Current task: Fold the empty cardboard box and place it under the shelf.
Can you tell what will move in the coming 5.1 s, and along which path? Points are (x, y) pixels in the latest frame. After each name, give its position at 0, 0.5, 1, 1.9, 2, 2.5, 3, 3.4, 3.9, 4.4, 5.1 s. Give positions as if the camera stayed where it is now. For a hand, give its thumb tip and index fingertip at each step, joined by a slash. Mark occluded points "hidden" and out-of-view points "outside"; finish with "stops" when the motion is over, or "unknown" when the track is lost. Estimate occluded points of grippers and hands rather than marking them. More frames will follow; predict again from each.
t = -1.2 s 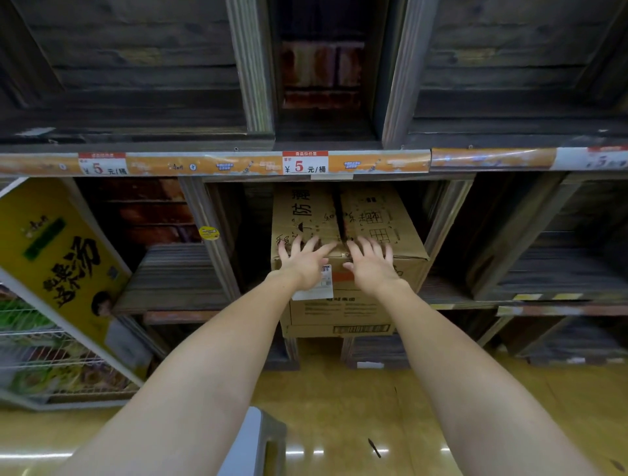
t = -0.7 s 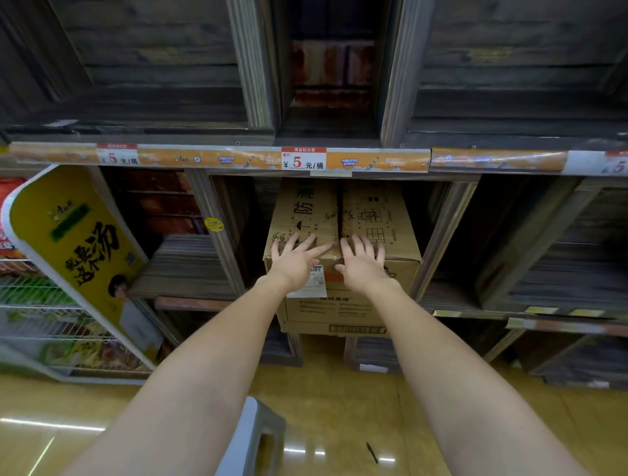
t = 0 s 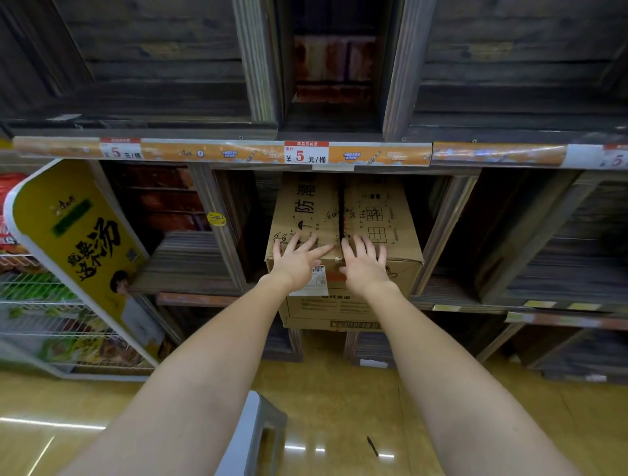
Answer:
brown cardboard box: (341, 253) (339, 254) (331, 254) (342, 245) (342, 244) (341, 252) (316, 316) (300, 395) (380, 429) (509, 442) (604, 421)
left hand: (308, 263)/(330, 240) (307, 256)/(311, 236) (312, 241)/(312, 227) (337, 214)/(299, 191) (338, 214)/(295, 191) (339, 218)/(294, 205) (315, 271)/(266, 253) (304, 336)/(251, 306) (384, 369)/(322, 330) (515, 382)/(437, 339) (618, 366)/(539, 317)
right hand: (344, 265)/(346, 234) (352, 265)/(352, 231) (346, 238)/(360, 228) (345, 222)/(382, 192) (346, 215)/(384, 191) (342, 227)/(386, 201) (322, 271)/(381, 253) (315, 349)/(385, 335) (404, 383)/(473, 375) (541, 397)/(609, 397) outside

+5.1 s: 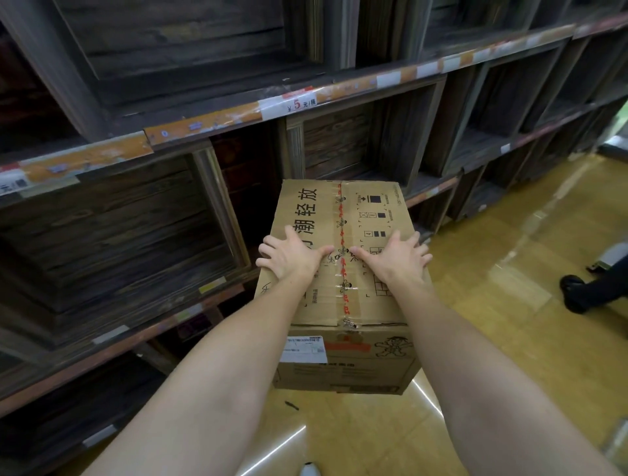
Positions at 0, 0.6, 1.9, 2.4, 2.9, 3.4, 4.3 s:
brown cardboard box: (344, 285) (361, 263) (416, 210) (421, 186) (400, 173) (381, 166) (374, 164)
left hand: (336, 246)/(291, 238) (352, 227)/(306, 221) (400, 176)/(361, 180) (407, 150)/(367, 150) (385, 144)/(352, 150) (360, 138)/(337, 148) (346, 137)/(328, 140)
right hand: (351, 246)/(395, 238) (367, 226)/(404, 217) (414, 172)/(431, 165) (422, 148)/(441, 142) (400, 140)/(409, 134) (379, 133)/(385, 129) (375, 129)/(376, 123)

